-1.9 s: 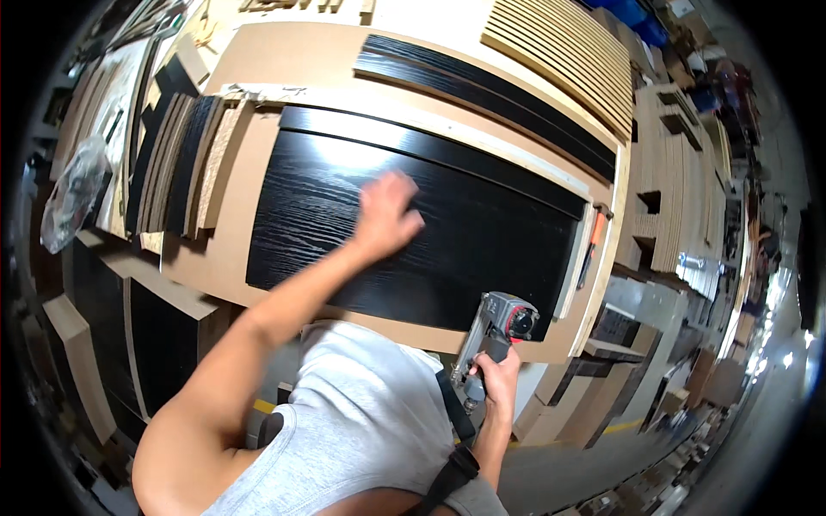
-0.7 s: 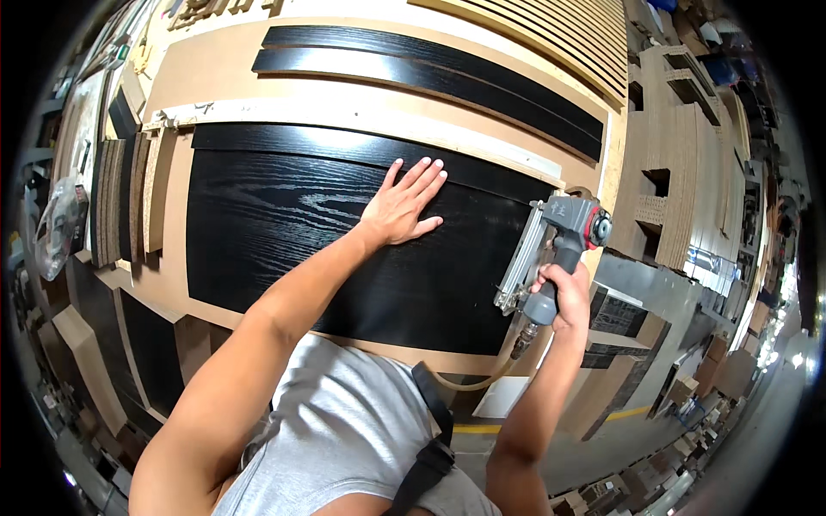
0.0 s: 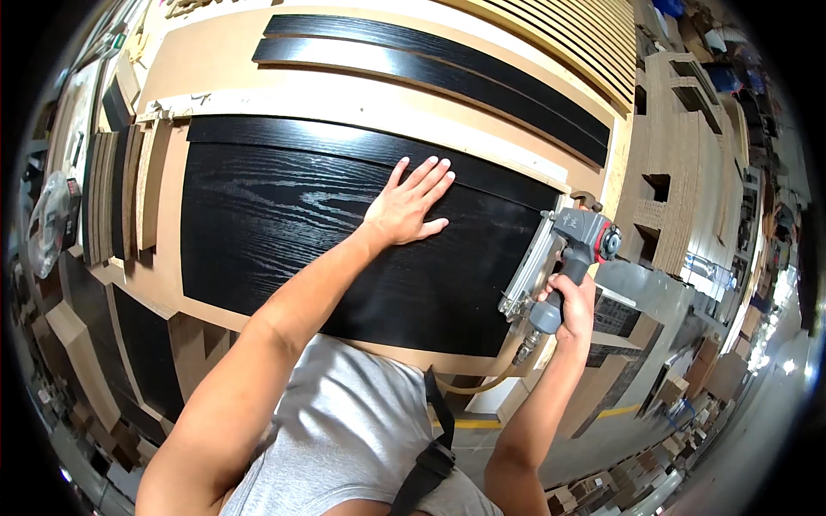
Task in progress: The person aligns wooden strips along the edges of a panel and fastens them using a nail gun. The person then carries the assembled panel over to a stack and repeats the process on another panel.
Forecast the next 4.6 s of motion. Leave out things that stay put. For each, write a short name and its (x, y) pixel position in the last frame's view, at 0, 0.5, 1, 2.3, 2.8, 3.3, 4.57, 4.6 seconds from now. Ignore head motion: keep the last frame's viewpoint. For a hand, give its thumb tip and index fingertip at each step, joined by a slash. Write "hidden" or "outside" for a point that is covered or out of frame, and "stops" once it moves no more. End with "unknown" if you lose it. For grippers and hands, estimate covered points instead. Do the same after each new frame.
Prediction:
gray pneumatic nail gun: (565, 259) (567, 253) (561, 243) (510, 222) (480, 206) (426, 189) (362, 183) (361, 183)
left hand: (446, 221)/(451, 174) (446, 218)/(451, 172) (446, 219)/(453, 174) (332, 188)/(312, 148) (337, 188)/(320, 147) (342, 189)/(324, 149) (331, 191)/(315, 149) (329, 191)/(313, 149)
right hand: (554, 276)/(557, 262) (555, 268)/(557, 252) (550, 258)/(549, 240) (498, 245)/(497, 222) (467, 232)/(467, 208) (417, 220)/(417, 196) (349, 210)/(356, 200) (349, 210)/(357, 200)

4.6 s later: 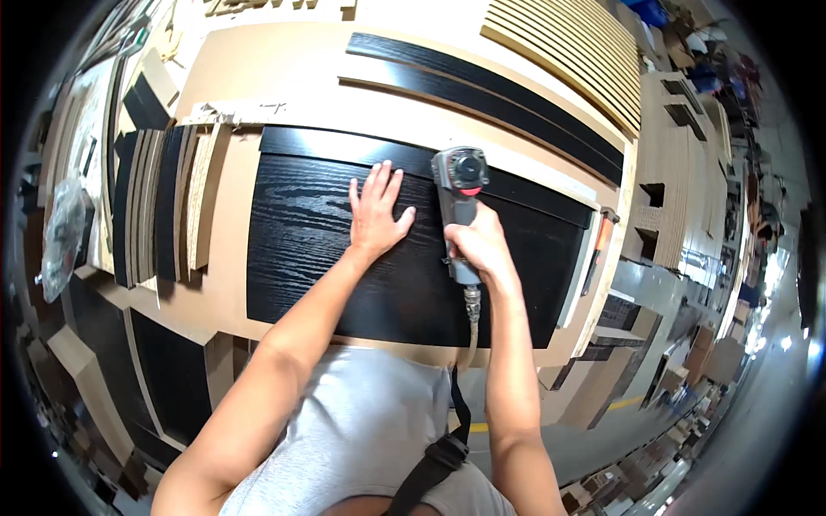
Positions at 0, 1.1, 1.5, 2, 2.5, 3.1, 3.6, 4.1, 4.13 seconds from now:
gray pneumatic nail gun: (460, 206) (433, 193) (439, 195) (448, 192) (448, 195) (438, 192) stops
left hand: (411, 210)/(398, 170) (338, 184)/(322, 166) (334, 184)/(319, 166) (336, 184)/(321, 165) (339, 185)/(325, 165) (330, 183)/(316, 164) (332, 184)/(317, 166) (339, 185)/(324, 166) (339, 185)/(324, 166)
right hand: (451, 230)/(453, 221) (423, 219)/(423, 212) (428, 219)/(428, 210) (439, 218)/(438, 207) (438, 219)/(437, 212) (425, 216)/(430, 215) (430, 217)/(431, 212) (437, 217)/(432, 201) (437, 217)/(431, 201)

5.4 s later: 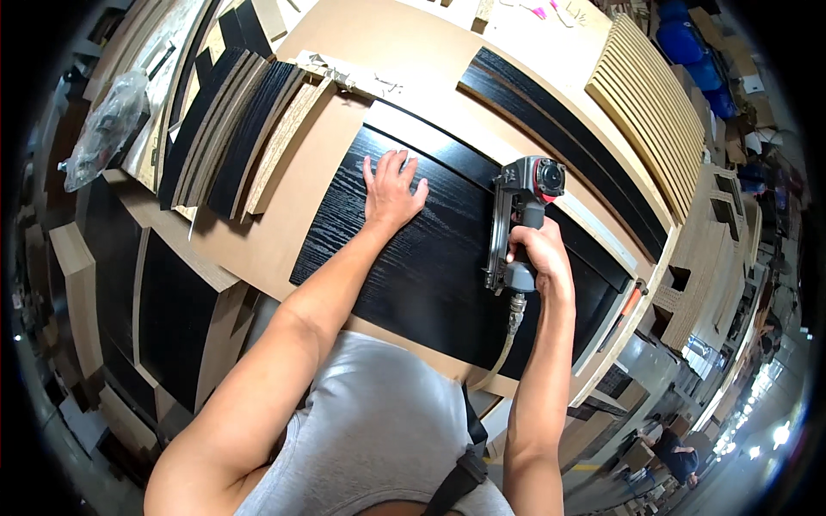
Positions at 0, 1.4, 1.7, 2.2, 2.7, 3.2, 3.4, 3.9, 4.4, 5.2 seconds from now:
gray pneumatic nail gun: (524, 215) (437, 326) (433, 320) (501, 338) (490, 324) (503, 371) (488, 362) (536, 328) (508, 372) (479, 402)
short black wooden strip: hidden hidden hidden hidden hidden hidden hidden hidden (246, 140) (375, 201)
short black wooden strip: hidden hidden hidden hidden hidden hidden hidden hidden (234, 143) (362, 199)
left hand: (423, 181)/(414, 159) (387, 258)/(438, 278) (429, 271)/(467, 284) (461, 327)/(559, 311) (497, 285)/(540, 285) (496, 260)/(535, 273) (474, 285)/(537, 285) (544, 340)/(538, 320) (308, 144)/(273, 122) (349, 238)/(338, 200)
right hand: (513, 237)/(513, 230) (451, 393)/(467, 376) (429, 398)/(456, 367) (479, 415)/(519, 370) (478, 419)/(523, 374) (462, 504)/(559, 438) (446, 479)/(536, 417) (483, 355)/(541, 335) (479, 386)/(494, 379) (457, 405)/(472, 396)

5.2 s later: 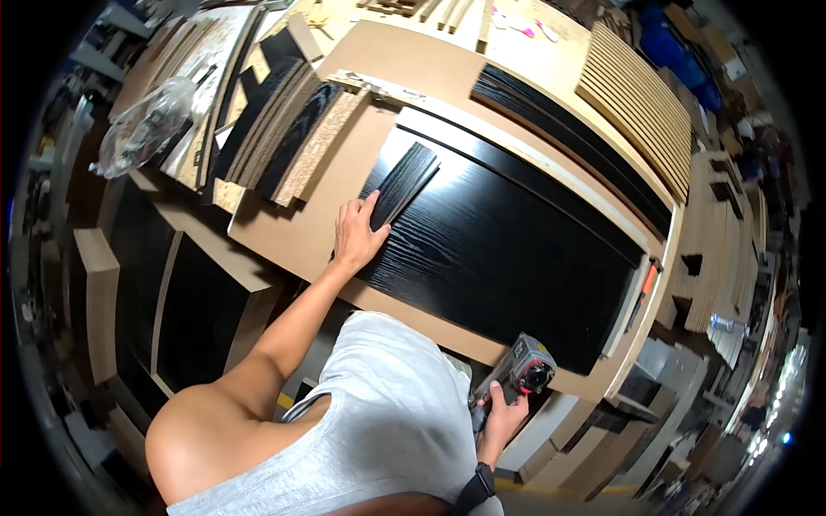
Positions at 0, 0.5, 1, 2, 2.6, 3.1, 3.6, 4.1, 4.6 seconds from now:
gray pneumatic nail gun: (516, 379) (549, 395) (581, 422) (594, 400) (597, 398) (598, 399) (597, 398) (596, 400) (592, 405)
short black wooden strip: (405, 191) (502, 261) (579, 322) (593, 321) (591, 315) (593, 314) (546, 296) (577, 318) (601, 315)
short black wooden strip: (395, 184) (390, 212) stops
left hand: (383, 226)/(373, 190) (481, 279)/(487, 258) (574, 324)/(583, 304) (575, 322)/(591, 297) (583, 334)/(598, 303) (562, 380)/(582, 365) (541, 306)/(562, 289) (561, 323)/(579, 306) (586, 335)/(600, 311)
right hand: (494, 383)/(508, 375) (533, 396)/(539, 392) (575, 417)/(578, 416) (589, 396)/(590, 396) (592, 393)/(590, 393) (595, 396)/(592, 396) (595, 394)/(592, 394) (595, 396)/(592, 395) (591, 403)/(590, 401)

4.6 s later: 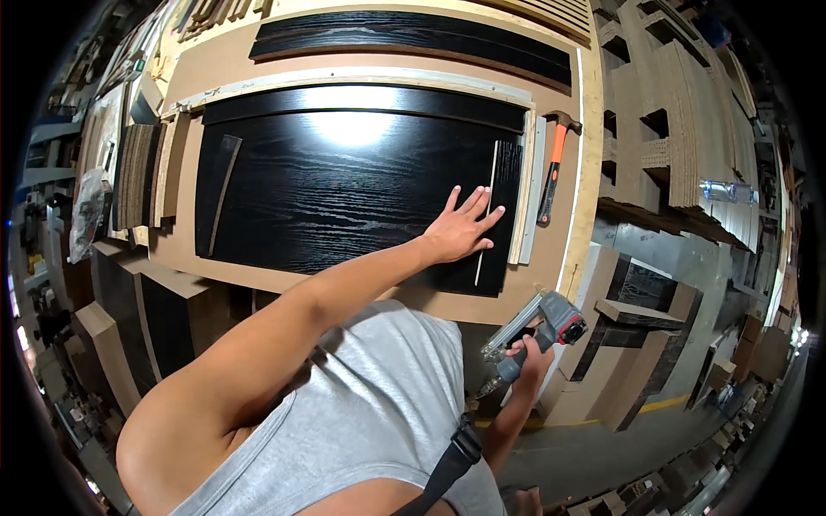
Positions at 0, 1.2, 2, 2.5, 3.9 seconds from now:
gray pneumatic nail gun: (533, 337) (545, 159) (546, 221) (535, 230) (514, 310)
right hand: (529, 335)/(532, 331) (540, 169)/(539, 172) (536, 234)/(534, 225) (527, 245)/(525, 241) (504, 322)/(502, 313)

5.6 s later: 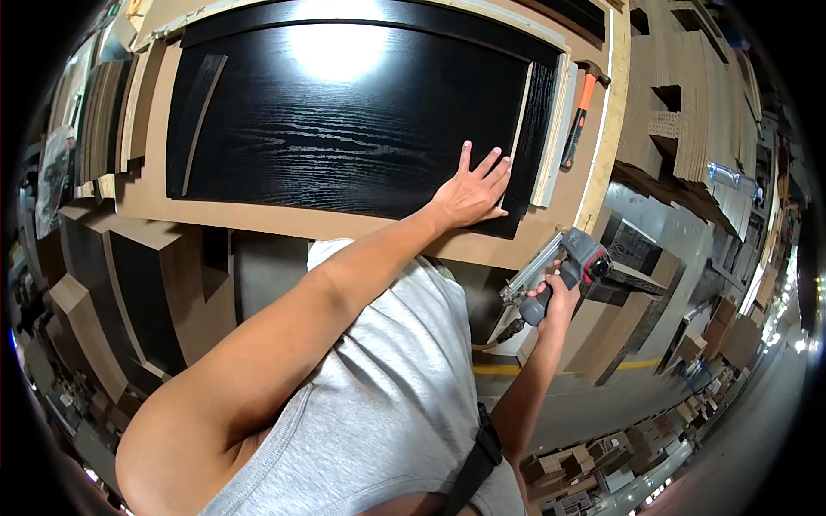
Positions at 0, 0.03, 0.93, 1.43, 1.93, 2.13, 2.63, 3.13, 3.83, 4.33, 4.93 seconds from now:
gray pneumatic nail gun: (560, 275) (560, 275) (571, 209) (563, 215) (566, 216) (566, 216) (566, 212) (566, 226) (514, 205) (496, 196) (430, 109)
left hand: (502, 214)/(505, 170) (502, 214)/(506, 170) (354, 150)/(335, 115) (352, 146)/(333, 113) (353, 144)/(328, 110) (353, 144)/(328, 109) (352, 142)/(327, 109) (463, 183)/(448, 146) (494, 240)/(539, 212) (439, 104)/(511, 162) outside/(511, 54)
right hand: (551, 276)/(555, 262) (550, 276)/(555, 262) (549, 209)/(581, 211) (500, 212)/(533, 214) (505, 213)/(531, 217) (505, 212)/(531, 216) (532, 222)/(565, 225) (530, 246)/(538, 253) (549, 269)/(517, 249) (529, 273)/(480, 262) (431, 301)/(449, 275)

